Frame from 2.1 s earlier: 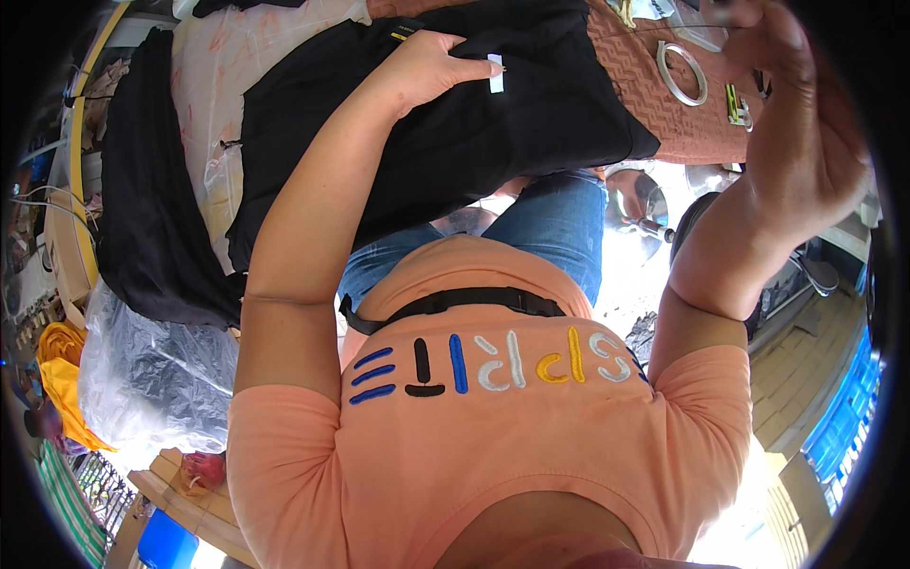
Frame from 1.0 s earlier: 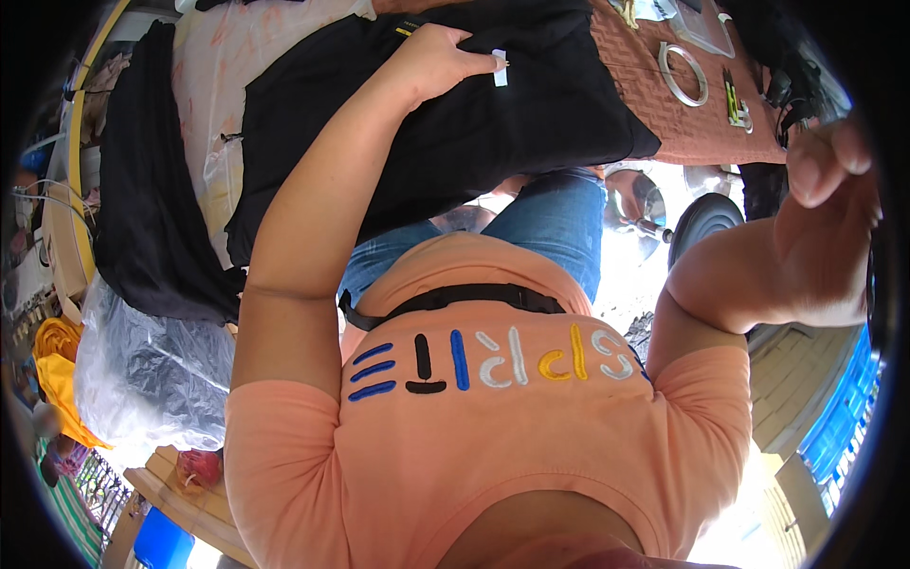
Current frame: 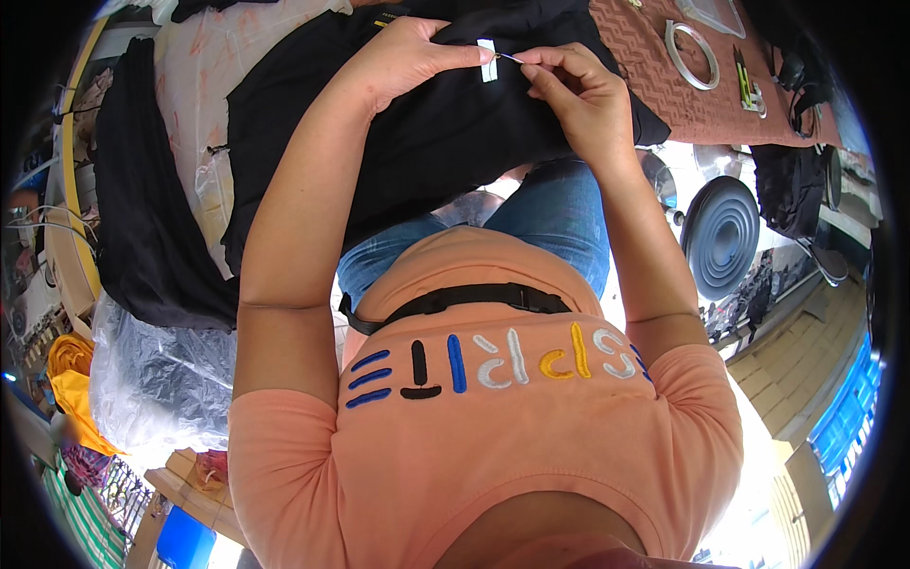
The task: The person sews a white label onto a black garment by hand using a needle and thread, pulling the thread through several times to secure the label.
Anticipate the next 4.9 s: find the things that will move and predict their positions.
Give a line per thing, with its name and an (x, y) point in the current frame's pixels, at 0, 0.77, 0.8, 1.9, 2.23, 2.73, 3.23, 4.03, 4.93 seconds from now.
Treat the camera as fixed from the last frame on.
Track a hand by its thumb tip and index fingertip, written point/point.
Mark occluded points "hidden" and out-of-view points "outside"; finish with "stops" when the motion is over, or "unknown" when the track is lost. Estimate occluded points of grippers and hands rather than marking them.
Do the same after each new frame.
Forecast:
sewing needle with thread: (510, 58) (502, 55) (503, 55) hidden hidden (561, 71) (508, 62) hidden (507, 61)
left hand: (492, 63)/(481, 50) (500, 65)/(466, 37) (499, 64)/(465, 35) (499, 55)/(469, 35) (503, 63)/(468, 36) (494, 55)/(484, 47) (494, 60)/(475, 43) (491, 61)/(467, 30) (491, 59)/(482, 49)
right hand: (528, 72)/(523, 60) (518, 58)/(508, 49) (517, 58)/(509, 50) unknown

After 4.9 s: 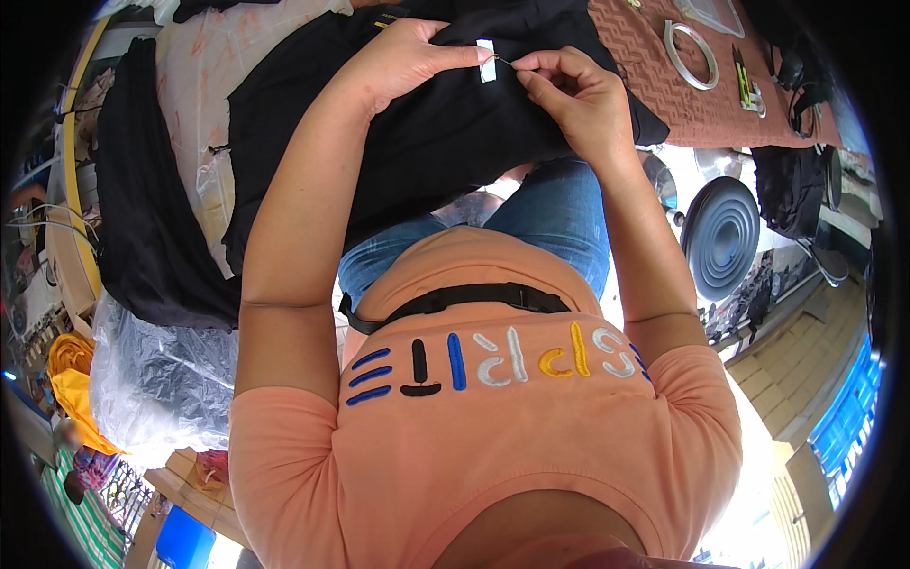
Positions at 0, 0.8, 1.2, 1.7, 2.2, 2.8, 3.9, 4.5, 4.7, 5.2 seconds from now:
sewing needle with thread: (506, 61) (502, 60) (505, 58) (503, 59) (489, 44) outside (823, 124) (805, 187) (817, 219) (507, 60)
left hand: (490, 60)/(482, 50) (484, 58)/(476, 52) (485, 56)/(476, 51) (486, 57)/(476, 52) (500, 58)/(484, 49) (496, 57)/(484, 51) (500, 57)/(484, 48) (503, 58)/(469, 39) (498, 58)/(465, 38) (482, 59)/(471, 53)
right hand: (525, 80)/(523, 69) (520, 73)/(517, 65) (523, 69)/(518, 62) (516, 67)/(519, 59) (508, 46)/(508, 36) outside unknown

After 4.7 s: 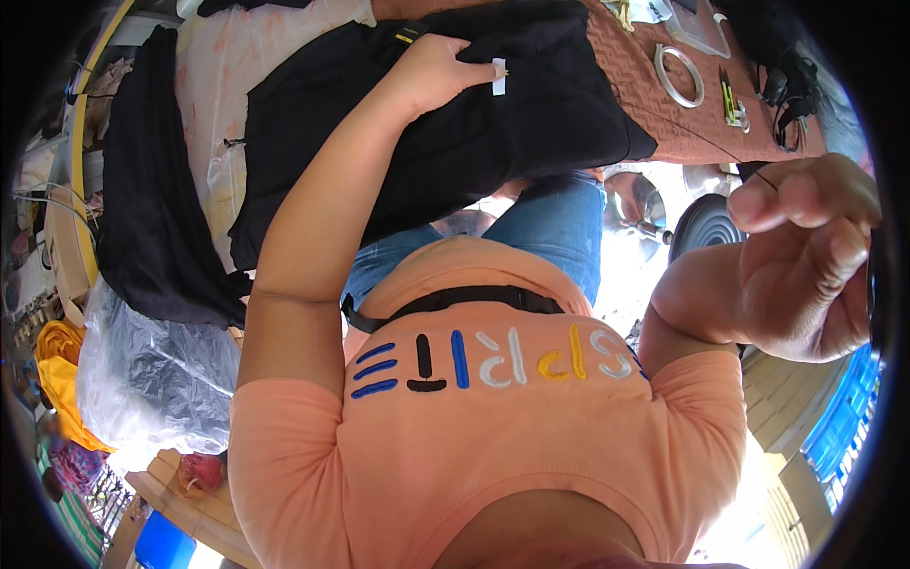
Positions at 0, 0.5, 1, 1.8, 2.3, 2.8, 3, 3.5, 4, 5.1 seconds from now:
white label: (499, 77) (493, 82) (489, 81) (498, 81) (502, 84) (501, 85) (508, 87) (506, 86) (508, 88) (507, 97)
sewing needle with thread: (771, 184) (509, 79) (504, 79) (508, 77) (516, 46) hidden hidden hidden hidden hidden
left hand: (500, 77)/(470, 58) (486, 78)/(476, 72) (492, 78)/(485, 74) (493, 78)/(471, 50) (492, 78)/(496, 43) (500, 81)/(472, 65) (505, 82)/(477, 70) (509, 85)/(475, 68) (515, 88)/(483, 79) (508, 88)/(484, 78)
right hand: (805, 187)/(815, 167) (527, 94)/(521, 83) (523, 98)/(516, 84) (513, 81)/(519, 75) (520, 51)/(523, 61) outside outside outside outside (526, 83)/(512, 66)

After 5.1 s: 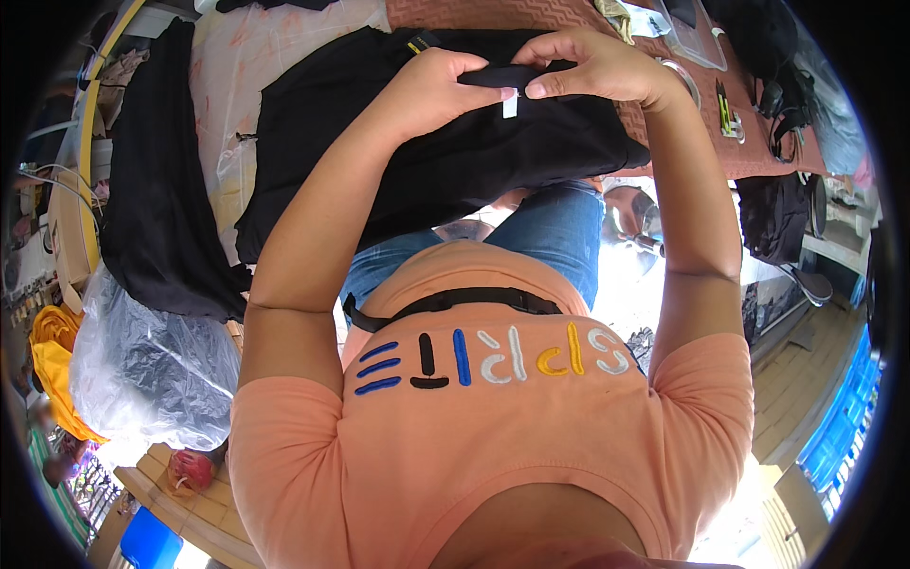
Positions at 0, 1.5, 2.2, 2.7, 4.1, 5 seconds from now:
black garment: (462, 149) (513, 64) (475, 131) (478, 132) (485, 132) (487, 152)
white label: (510, 104) hidden (518, 57) (513, 89) hidden hidden

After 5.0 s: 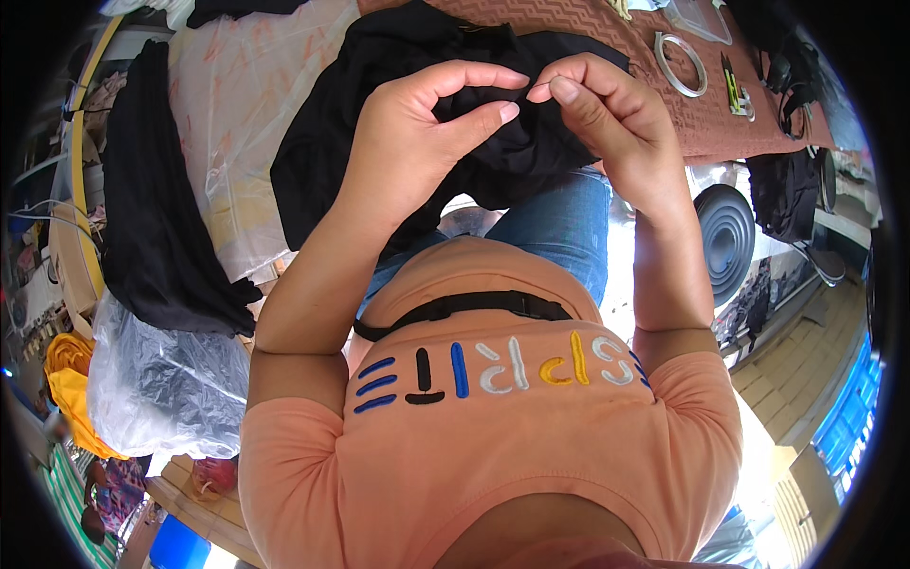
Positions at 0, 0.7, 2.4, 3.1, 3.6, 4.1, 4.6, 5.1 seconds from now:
black garment: (476, 154) (470, 150) (467, 154) (452, 133) (487, 115) (479, 132) (475, 136) (480, 141)
white label: hidden hidden hidden hidden (470, 40) (479, 70) (481, 81) (513, 96)
left hand: (508, 115)/(514, 84) (505, 99)/(509, 72) (484, 60)/(487, 36) (449, 87)/(457, 25) (437, 29)/(414, 13) (458, 31)/(474, 38) (455, 41)/(470, 48) (517, 91)/(512, 88)
right hand: (557, 93)/(535, 100) (568, 98)/(538, 111) (534, 9)/(528, 29) (583, 41)/(584, 13) (556, 38)/(538, 24) (564, 23)/(533, 22) (576, 30)/(548, 30) (579, 22)/(546, 15)

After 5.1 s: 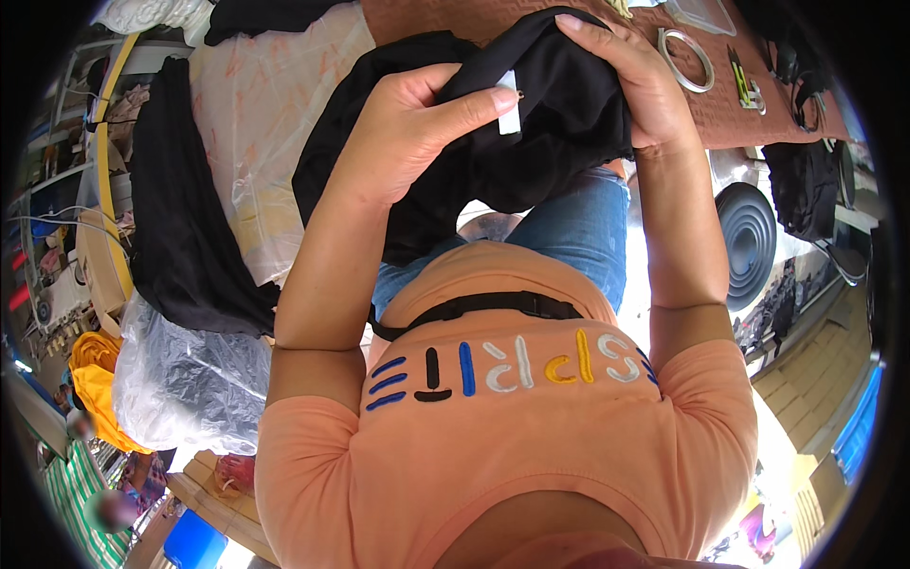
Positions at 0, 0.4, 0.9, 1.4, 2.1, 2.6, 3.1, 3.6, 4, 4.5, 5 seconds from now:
black garment: (481, 147) (475, 156) (475, 157) (473, 160) (482, 159) (482, 154) (447, 109) (469, 141) (466, 140) (475, 150) (467, 132)
sewing needle with thread: hidden hidden hidden hidden hidden hidden hidden hidden (521, 74) (523, 98) (757, 66)
left hand: (509, 98)/(507, 95) (495, 88)/(495, 88) (493, 90)/(497, 90) (503, 86)/(502, 96) (510, 90)/(506, 105) (468, 54)/(456, 42) unknown
right hand: (566, 25)/(536, 22) (544, 110)/(560, 51) (521, 115)/(537, 83) (523, 105)/(539, 87) (539, 53)/(506, 38) (553, 85)/(537, 66) (505, 48)/(491, 8) (536, 114)/(541, 84) (532, 78)/(522, 84) (535, 99)/(525, 101) (767, 84)/(765, 69)

